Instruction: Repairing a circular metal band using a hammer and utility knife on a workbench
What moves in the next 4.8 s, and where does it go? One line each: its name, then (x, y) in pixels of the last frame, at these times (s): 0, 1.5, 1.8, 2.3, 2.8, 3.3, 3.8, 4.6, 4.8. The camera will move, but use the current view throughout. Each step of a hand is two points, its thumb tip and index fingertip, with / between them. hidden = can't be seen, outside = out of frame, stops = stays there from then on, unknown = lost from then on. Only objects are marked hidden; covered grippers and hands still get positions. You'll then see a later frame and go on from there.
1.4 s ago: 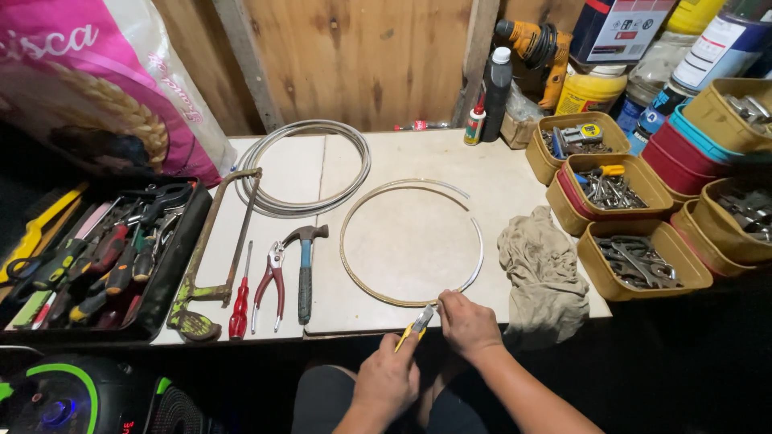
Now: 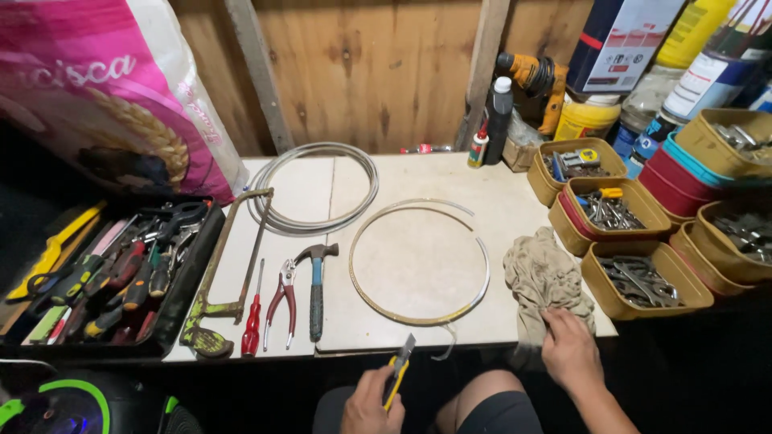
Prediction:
yellow utility knife: (398, 370) (413, 394) (415, 392) (406, 393) (402, 396) (400, 399) (399, 396) (410, 390) (407, 390)
left hand: (395, 399)/(395, 366) (407, 409)/(404, 380) (415, 416)/(406, 378) (403, 419)/(398, 378) (400, 422)/(393, 381) (398, 424)/(394, 386) (398, 422)/(392, 382) (408, 416)/(399, 376) (402, 414)/(397, 376)
right hand: (551, 333)/(543, 310) (581, 291)/(580, 275) (547, 326)/(539, 307) (547, 307)/(544, 298) (556, 315)/(553, 324) (547, 328)/(542, 306) (549, 312)/(555, 316) (607, 280)/(609, 260) (543, 344)/(549, 312)

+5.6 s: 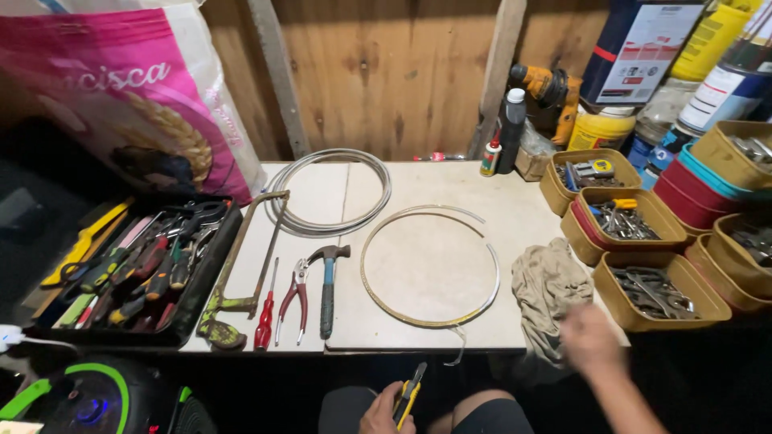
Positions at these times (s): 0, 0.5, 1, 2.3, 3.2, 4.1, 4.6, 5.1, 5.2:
circular metal band: (429, 266) (429, 266) (425, 270) (430, 264) (427, 269) (428, 270) (426, 268) (450, 176) (453, 161)
yellow utility knife: (409, 397) (416, 393) (421, 367) (439, 337) (393, 312) (323, 364) (433, 308) (425, 178) (425, 176)
left hand: (408, 419)/(401, 381) (416, 419)/(410, 378) (417, 394)/(419, 365) (445, 372)/(442, 341) (392, 342)/(385, 305) (333, 382)/(320, 371) (419, 322)/(422, 306) (417, 204)/(413, 181) (417, 202)/(412, 179)
right hand: (567, 323)/(566, 317) (507, 321)/(511, 309) (459, 320)/(462, 317) (458, 317)/(461, 317) (467, 317)/(468, 315) (455, 373)/(451, 367) (536, 313)/(545, 293) unknown

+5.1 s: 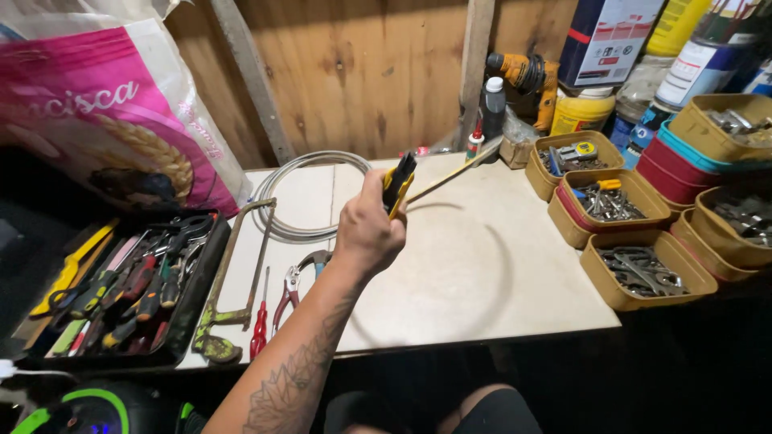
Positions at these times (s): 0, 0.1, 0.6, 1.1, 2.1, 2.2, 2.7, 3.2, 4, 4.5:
circular metal band: (432, 176) (433, 161) (426, 220) (417, 269) (419, 266) (419, 266) (419, 266) (420, 265) (415, 263) (426, 263)
yellow utility knife: (399, 186) (399, 184) (420, 250) (413, 338) (601, 285) (650, 263) (636, 274) stops
beige cloth rag: hidden hidden hidden (669, 241) (547, 263) stops
left hand: (398, 209)/(392, 186) (397, 207)/(391, 184) (410, 266)/(413, 250) (412, 352)/(414, 325) (475, 420)/(471, 385) (451, 423)/(447, 394) (361, 385)/(357, 367) (344, 359)/(337, 340) (268, 353)/(266, 334) (266, 341)/(262, 333)

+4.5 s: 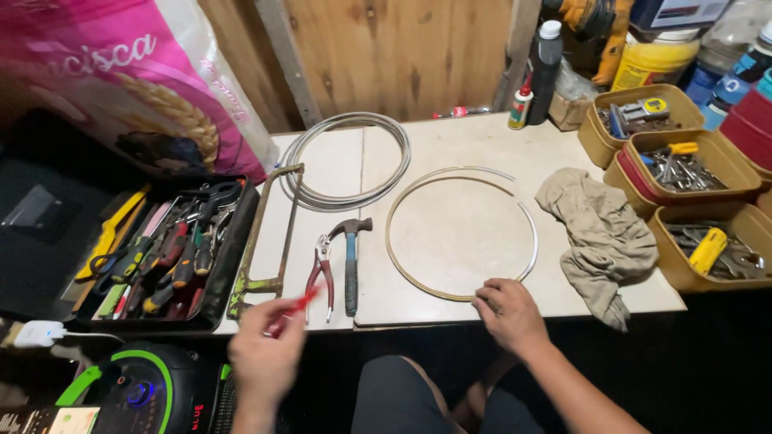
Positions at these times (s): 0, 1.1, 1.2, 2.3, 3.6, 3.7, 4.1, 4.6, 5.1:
circular metal band: (462, 234) (471, 238) (471, 238) (470, 232) (480, 244) stops
red screwdriver: (297, 306) (403, 297) (406, 295) (374, 304) (403, 312) (402, 310) (413, 302) stops
left hand: (297, 314)/(293, 305) (400, 306)/(402, 295) (401, 306)/(407, 297) (366, 311)/(364, 299) (395, 324)/(396, 308) (394, 323)/(396, 307) (410, 309)/(407, 308) (412, 309)/(406, 309) (414, 311)/(404, 315)
right hand: (474, 299)/(476, 292) (462, 306)/(457, 299) stops

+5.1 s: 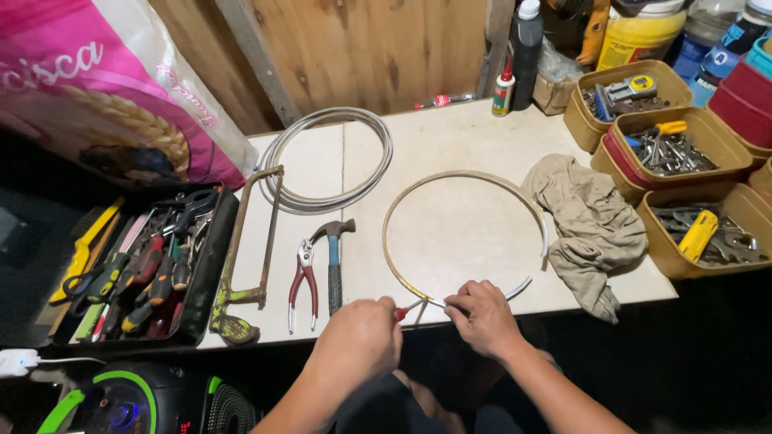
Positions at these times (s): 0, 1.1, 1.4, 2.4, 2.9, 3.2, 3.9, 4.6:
circular metal band: (466, 239) (493, 247) (494, 246) (498, 248) stops
red screwdriver: (398, 315) (419, 323) (411, 316) (414, 310) (425, 319) (424, 317) (430, 317) (427, 310)
left hand: (393, 322)/(384, 325) (420, 351)/(419, 330) (414, 347)/(414, 333) (420, 344)/(418, 324) (441, 349)/(434, 321) (444, 351)/(436, 323) (449, 356)/(442, 324) (443, 356)/(441, 329)
right hand: (448, 309)/(445, 304) (442, 309)/(443, 303) (428, 298)/(436, 300) (426, 297)/(426, 288) stops

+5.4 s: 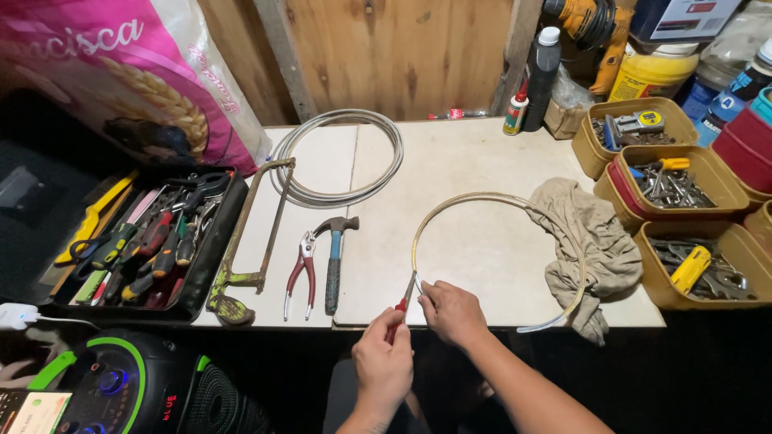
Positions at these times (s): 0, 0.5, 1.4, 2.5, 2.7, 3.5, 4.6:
circular metal band: (498, 262) (496, 261) (493, 260) (480, 257) (480, 256) (480, 258) (475, 269)
red screwdriver: (402, 306) (419, 320) (399, 297) (375, 285) (375, 285) (380, 275) (349, 305)
left hand: (401, 326)/(402, 313) (428, 370)/(432, 344) (397, 324)/(400, 301) (372, 288)/(369, 285) (371, 286)/(368, 283) (379, 276)/(370, 277) (327, 317)/(323, 312)
right hand: (422, 298)/(422, 287) (423, 298)/(422, 291) (420, 300)/(420, 286) (424, 311)/(420, 299) (424, 310)/(420, 298) (423, 312)/(421, 306) (550, 316)/(556, 313)

